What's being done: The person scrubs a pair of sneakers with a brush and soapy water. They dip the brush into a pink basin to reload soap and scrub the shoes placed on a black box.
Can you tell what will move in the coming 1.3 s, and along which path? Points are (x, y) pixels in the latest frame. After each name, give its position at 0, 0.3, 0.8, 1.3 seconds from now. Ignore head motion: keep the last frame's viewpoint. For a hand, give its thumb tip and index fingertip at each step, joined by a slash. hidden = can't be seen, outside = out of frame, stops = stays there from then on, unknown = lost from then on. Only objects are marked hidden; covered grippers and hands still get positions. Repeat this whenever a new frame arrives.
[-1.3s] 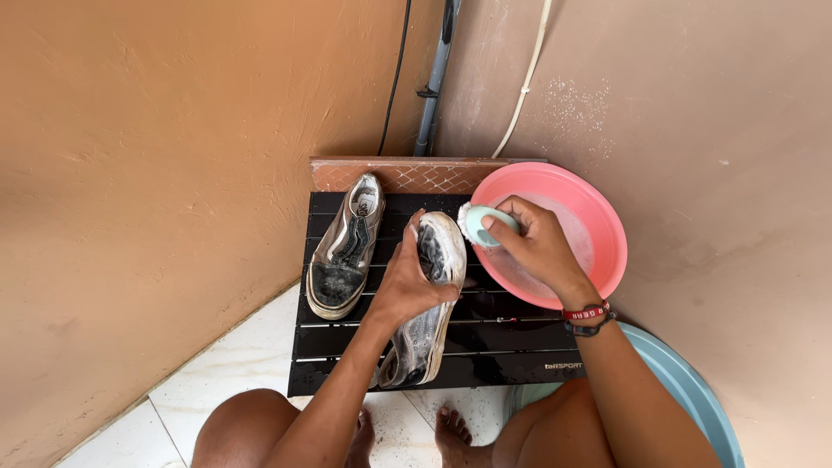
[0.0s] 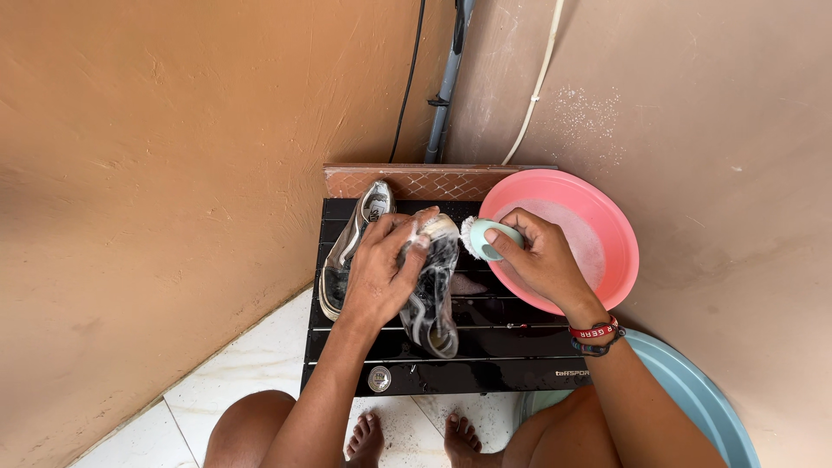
soapy black sneaker: (430, 286) (426, 289) (408, 275) (417, 285)
mint green scrub brush: (487, 239) (477, 238) (410, 292) (421, 275)
left hand: (422, 240)/(437, 210) (417, 231)/(429, 217) (405, 229)/(425, 224) (408, 221)/(431, 218)
right hand: (488, 234)/(498, 244) (487, 237)/(491, 246) (406, 326)/(426, 323) (410, 307)/(432, 308)

